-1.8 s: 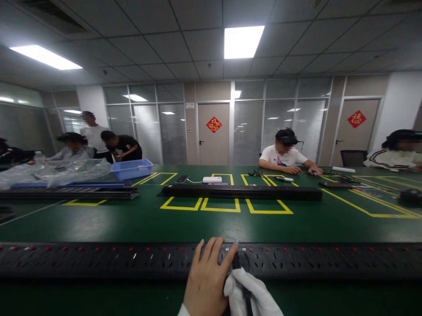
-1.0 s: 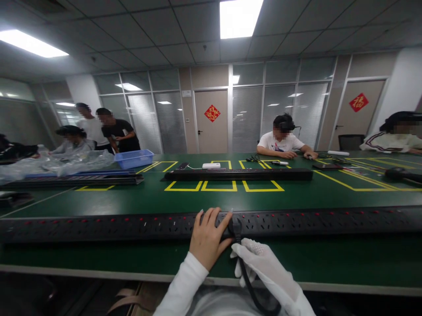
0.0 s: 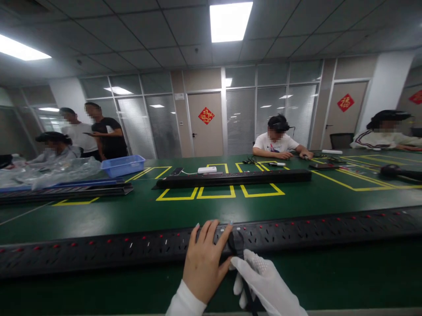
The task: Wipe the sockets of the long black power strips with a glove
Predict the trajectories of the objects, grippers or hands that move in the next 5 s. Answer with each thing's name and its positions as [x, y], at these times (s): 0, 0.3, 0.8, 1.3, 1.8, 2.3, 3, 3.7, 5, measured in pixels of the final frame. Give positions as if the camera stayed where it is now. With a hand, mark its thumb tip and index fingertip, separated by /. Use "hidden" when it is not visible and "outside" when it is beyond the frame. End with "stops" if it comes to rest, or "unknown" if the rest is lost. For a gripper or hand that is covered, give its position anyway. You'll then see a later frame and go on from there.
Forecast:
black power plug with cord: [237, 241] [237, 244] [245, 251] [256, 242] [253, 244] [246, 243] [234, 249] stops
left hand: [235, 256]/[233, 226] [233, 254]/[231, 221] [234, 254]/[233, 225] [231, 253]/[232, 226] [233, 255]/[233, 228] [229, 253]/[227, 227] [232, 256]/[230, 227] [231, 257]/[229, 226] [227, 258]/[229, 227]
right hand: [228, 260]/[234, 274] [232, 253]/[233, 270] [240, 261]/[242, 276] [258, 241]/[259, 279] [250, 245]/[256, 286] [239, 270]/[235, 258] [232, 261]/[232, 287] [231, 263]/[235, 292] [229, 262]/[231, 291]

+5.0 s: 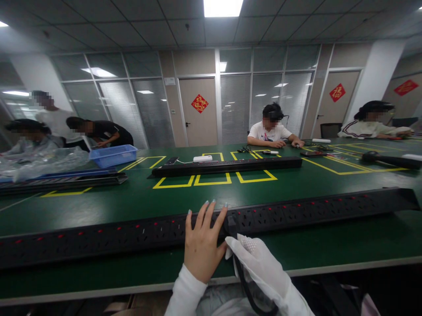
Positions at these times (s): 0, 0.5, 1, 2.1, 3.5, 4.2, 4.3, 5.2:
right hand: [228, 235]/[230, 258] [228, 237]/[232, 260] [228, 235]/[232, 256] [231, 229]/[229, 240] [227, 239]/[230, 254] [227, 235]/[241, 249] stops

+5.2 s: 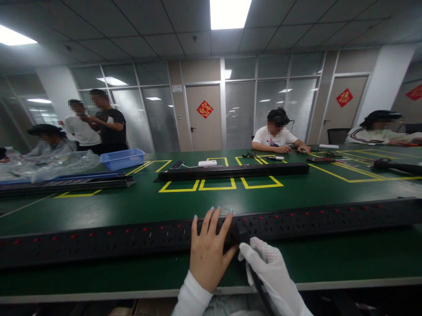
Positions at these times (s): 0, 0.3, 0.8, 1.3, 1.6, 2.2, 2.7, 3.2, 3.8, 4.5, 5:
black power plug with cord: [240, 232] [280, 224] [256, 228] [254, 230] [251, 229] [251, 229] [248, 230] [239, 232] stops
left hand: [236, 240]/[233, 213] [237, 239]/[232, 213] [238, 239]/[232, 213] [238, 239]/[232, 213] [236, 238]/[232, 213] [233, 237]/[232, 213] [234, 237]/[230, 212] [228, 237]/[233, 212] [235, 239]/[234, 213] stops
right hand: [239, 241]/[247, 260] [283, 221]/[283, 250] [260, 224]/[263, 252] [257, 226]/[264, 258] [252, 227]/[258, 263] [249, 231]/[254, 255] [248, 233]/[251, 259] [235, 240]/[237, 258] stops

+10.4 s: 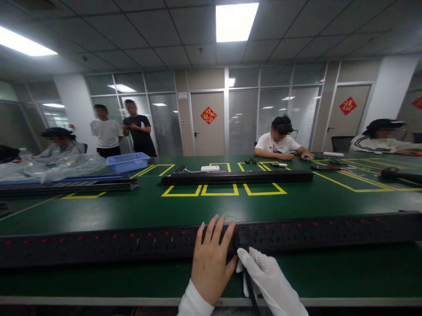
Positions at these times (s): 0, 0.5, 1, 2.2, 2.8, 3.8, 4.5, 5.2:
black power plug with cord: [241, 239] [242, 239] [242, 239] [253, 236] [264, 235] [258, 239] stops
right hand: [237, 246]/[241, 266] [234, 253]/[241, 266] [234, 252]/[240, 266] [251, 245]/[249, 259] [270, 236]/[266, 264] [258, 238]/[259, 273] [254, 245]/[254, 262] [256, 253]/[252, 251]

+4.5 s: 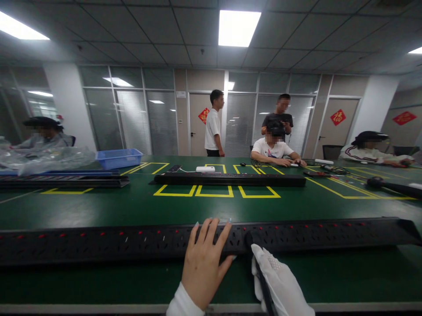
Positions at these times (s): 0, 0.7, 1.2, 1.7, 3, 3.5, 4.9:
black power plug with cord: [251, 240] [251, 239] [248, 239] [234, 238] stops
right hand: [247, 247]/[247, 263] [250, 255]/[245, 252] [244, 240]/[246, 276] [226, 246]/[227, 272] [225, 248]/[223, 271] [224, 255]/[228, 275] [223, 249]/[221, 270]

